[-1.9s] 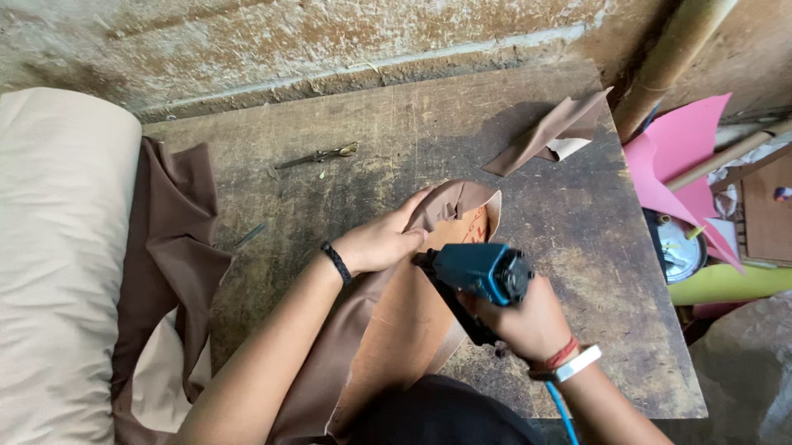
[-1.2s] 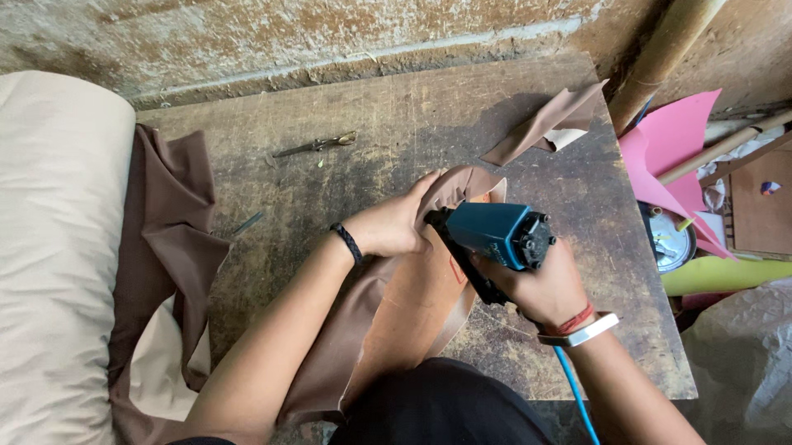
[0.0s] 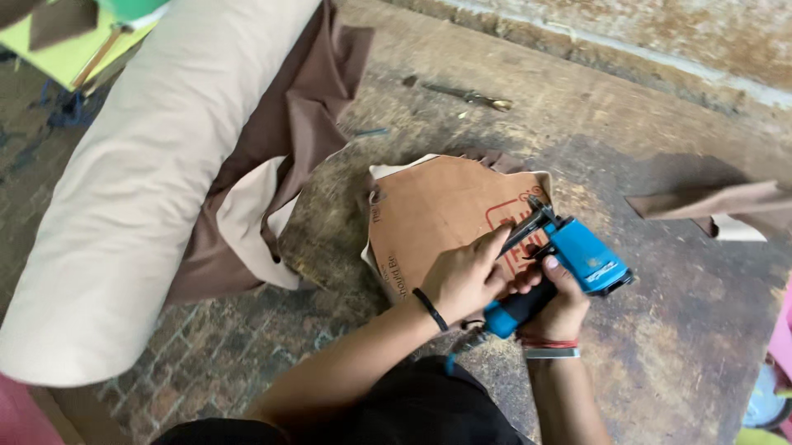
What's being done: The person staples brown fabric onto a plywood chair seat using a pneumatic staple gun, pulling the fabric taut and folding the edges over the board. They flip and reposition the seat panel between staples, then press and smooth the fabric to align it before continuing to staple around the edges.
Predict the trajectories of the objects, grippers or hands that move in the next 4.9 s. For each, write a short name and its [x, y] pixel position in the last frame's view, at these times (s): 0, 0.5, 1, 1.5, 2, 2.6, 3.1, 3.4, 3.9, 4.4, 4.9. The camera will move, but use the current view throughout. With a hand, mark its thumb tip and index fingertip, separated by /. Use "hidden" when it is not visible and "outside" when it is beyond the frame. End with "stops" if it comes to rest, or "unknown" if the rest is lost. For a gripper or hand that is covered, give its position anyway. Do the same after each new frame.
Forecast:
plywood seat panel with brown fabric: [452, 222] [452, 222] [452, 222] [452, 222] [452, 222] [452, 222] [471, 249] [473, 252] [510, 193] [533, 215] [526, 203]
blue pneumatic staple gun: [563, 266] [509, 249] [460, 252] [440, 267] [460, 316] [435, 338] [455, 329] [468, 348] [544, 349] [527, 343] [527, 343]
strip of staples: [371, 131] [371, 131] [377, 136] [402, 174] hidden hidden hidden hidden hidden hidden hidden
left hand: [501, 274]/[509, 221] [350, 223]/[353, 221] [376, 151]/[377, 138] [397, 201]/[408, 194] [382, 224]/[403, 236] [394, 293]/[410, 327] [380, 201]/[370, 204] [394, 186]/[401, 195] [427, 164]/[435, 141] [439, 221]/[452, 180] [429, 216]/[450, 158]
right hand: [550, 259]/[536, 255] [525, 241]/[507, 235] [468, 239]/[455, 238] [448, 259]/[444, 249] [468, 318]/[467, 296] [438, 342]/[430, 309] [433, 335]/[443, 332] [448, 351]/[459, 344] [516, 347]/[557, 330] [471, 231]/[464, 218] [447, 214]/[443, 210]

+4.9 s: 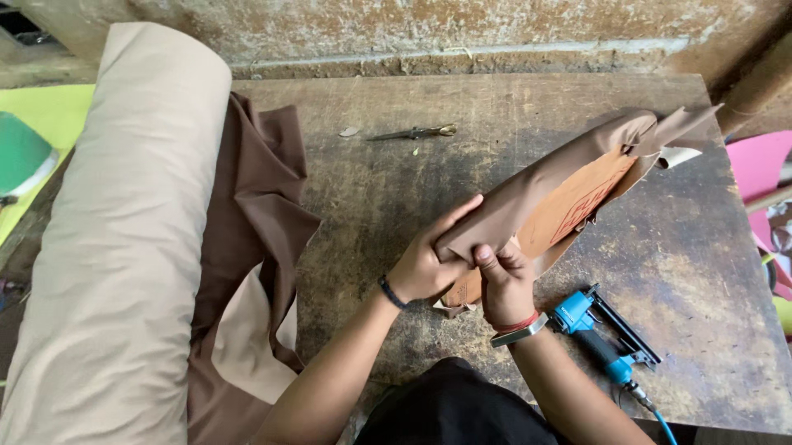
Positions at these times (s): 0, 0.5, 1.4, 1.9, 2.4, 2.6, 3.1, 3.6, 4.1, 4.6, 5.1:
plywood seat panel with brown fabric: [544, 208] [531, 212] [538, 206] [540, 221] [504, 233] [501, 227] [508, 231] [518, 234] [524, 214] [541, 218] [528, 217]
blue pneumatic staple gun: [598, 331] [598, 331] [508, 288] [594, 282] [624, 240] [631, 225] [670, 195] [632, 251] [583, 260] [585, 275] [576, 278]
left hand: [478, 259]/[475, 199] [472, 243]/[469, 191] [453, 248]/[468, 187] [472, 233]/[502, 183] [587, 168]/[598, 135] [577, 177]/[605, 124] [564, 187]/[612, 121] [548, 186]/[563, 157] [538, 204]/[582, 163] [540, 197]/[525, 201] [531, 190]/[548, 164]
right hand: [481, 248]/[473, 246] [516, 284]/[526, 273] [495, 321]/[500, 306] [566, 309]/[576, 306] [593, 265]/[598, 253] [602, 253]/[602, 232] [637, 230]/[639, 213] [600, 281]/[603, 248] [553, 286]/[555, 267] [551, 297]/[555, 290] [547, 298]/[553, 293]

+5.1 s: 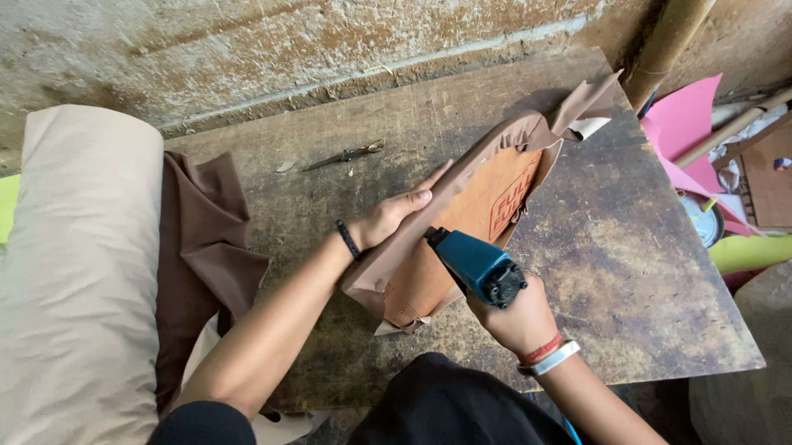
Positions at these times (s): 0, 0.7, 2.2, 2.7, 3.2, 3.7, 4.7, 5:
plywood seat panel with brown fabric: [452, 216] [453, 237] [467, 230] [468, 233] [450, 226] [466, 203] [495, 221] [474, 210]
blue pneumatic staple gun: [478, 269] [530, 221] [454, 317] [546, 285] [586, 304] [602, 314] stops
left hand: [426, 195]/[445, 165] [442, 225]/[468, 156] [395, 326]/[412, 207] [408, 294]/[405, 202] [472, 156]/[481, 112] [415, 287]/[412, 269] [569, 147]/[556, 103] [516, 154]/[512, 90]
right hand: [469, 293]/[474, 286] [519, 251]/[518, 225] [446, 341]/[451, 320] [537, 307]/[555, 288] [553, 320]/[571, 280] [535, 259]/[541, 244] [582, 137]/[561, 139] [526, 138]/[518, 148]

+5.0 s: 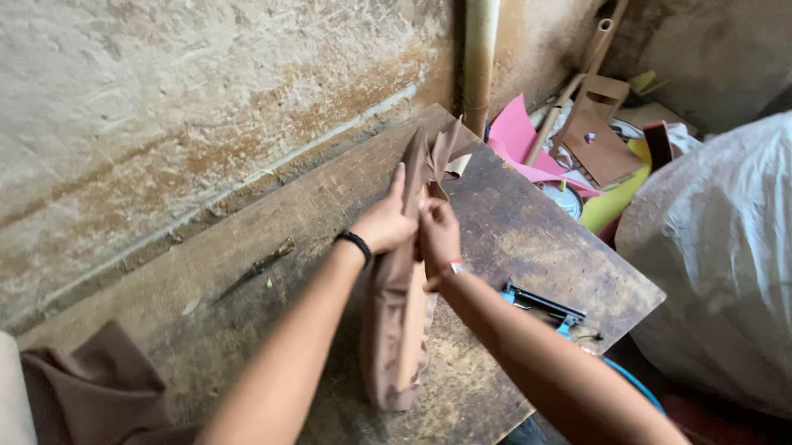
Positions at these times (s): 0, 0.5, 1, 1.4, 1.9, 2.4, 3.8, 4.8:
plywood seat panel with brown fabric: [403, 274] [394, 274] [398, 280] [401, 277] [396, 286] [397, 261] [397, 245] [394, 246]
blue pneumatic staple gun: [542, 309] [515, 305] [480, 164] [480, 172] [476, 210] [498, 294] [503, 308] [503, 308]
left hand: [417, 214]/[390, 164] [379, 230]/[367, 169] [379, 238]/[372, 171] [386, 233]/[377, 163] [383, 238]/[375, 165] [392, 219]/[366, 188] [368, 312]/[340, 267] [370, 300]/[339, 265]
right hand: [419, 197]/[416, 207] [508, 325]/[512, 299] [452, 196]/[448, 190] [456, 204]/[448, 193] [449, 241]/[438, 216] [480, 311]/[484, 283] [380, 269]/[367, 283] [375, 293]/[381, 296]

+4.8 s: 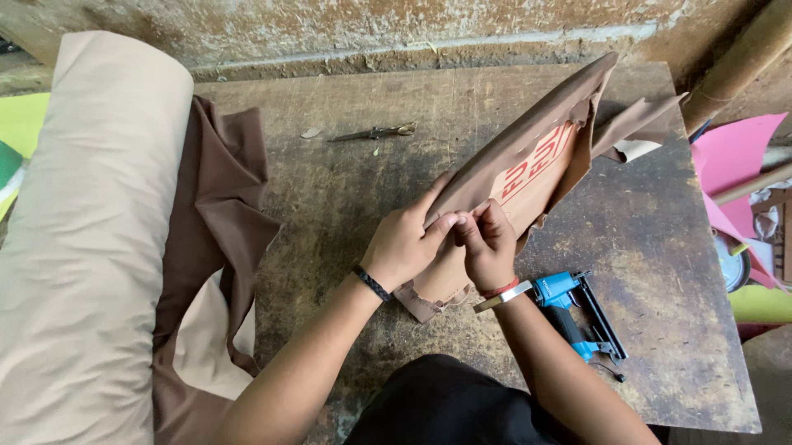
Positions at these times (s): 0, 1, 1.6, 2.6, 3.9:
plywood seat panel with brown fabric: [510, 185] [501, 194] [508, 196] [504, 211] [513, 206]
blue pneumatic staple gun: [575, 314] [522, 273] [522, 254] [580, 224] [583, 216]
left hand: [454, 218]/[448, 169] [447, 224]/[448, 166] [449, 231]/[451, 171] [479, 207]/[506, 138] [455, 238]/[469, 166]
right hand: [461, 216]/[465, 222] [499, 293]/[511, 265] [502, 270]/[516, 247] [548, 237]/[564, 204] [565, 235]/[575, 218]

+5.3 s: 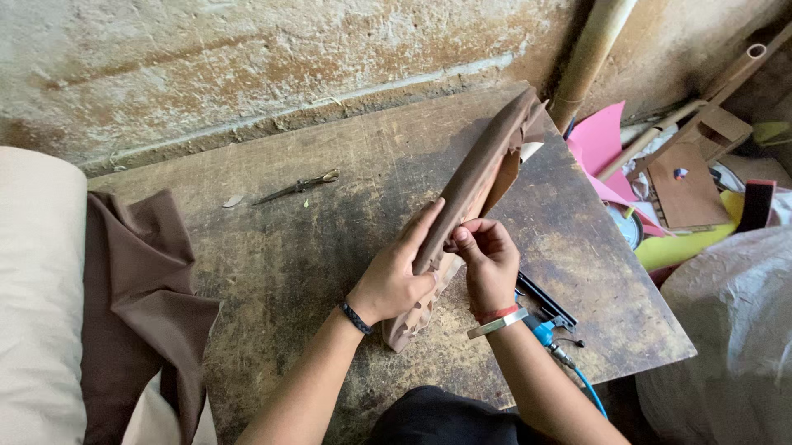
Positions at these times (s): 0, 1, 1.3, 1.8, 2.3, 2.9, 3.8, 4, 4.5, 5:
plywood seat panel with brown fabric: [468, 210] [474, 212] [465, 215] [450, 217] [404, 211] [369, 248] [415, 282] [404, 284] [381, 304] [377, 304]
blue pneumatic staple gun: [542, 315] [542, 315] [542, 315] [542, 315] [542, 315] [542, 315] [542, 315] [542, 315] [542, 315] [524, 293]
left hand: [431, 274]/[438, 197] [432, 280]/[444, 205] [433, 272]/[439, 197] [418, 264]/[422, 193] [357, 226]/[350, 214] [250, 327]/[293, 292] [401, 195]/[402, 169] [397, 192]/[400, 163] [402, 208]/[382, 159] [391, 216]/[373, 157]
right hand: [462, 231]/[461, 230] [469, 236]/[467, 239] [464, 238]/[461, 240] [486, 243]/[485, 249] [526, 278]/[522, 290] [463, 190]/[470, 184] [454, 172]/[426, 194] [437, 172]/[420, 179] [407, 184]/[395, 196] [503, 309]/[514, 285]

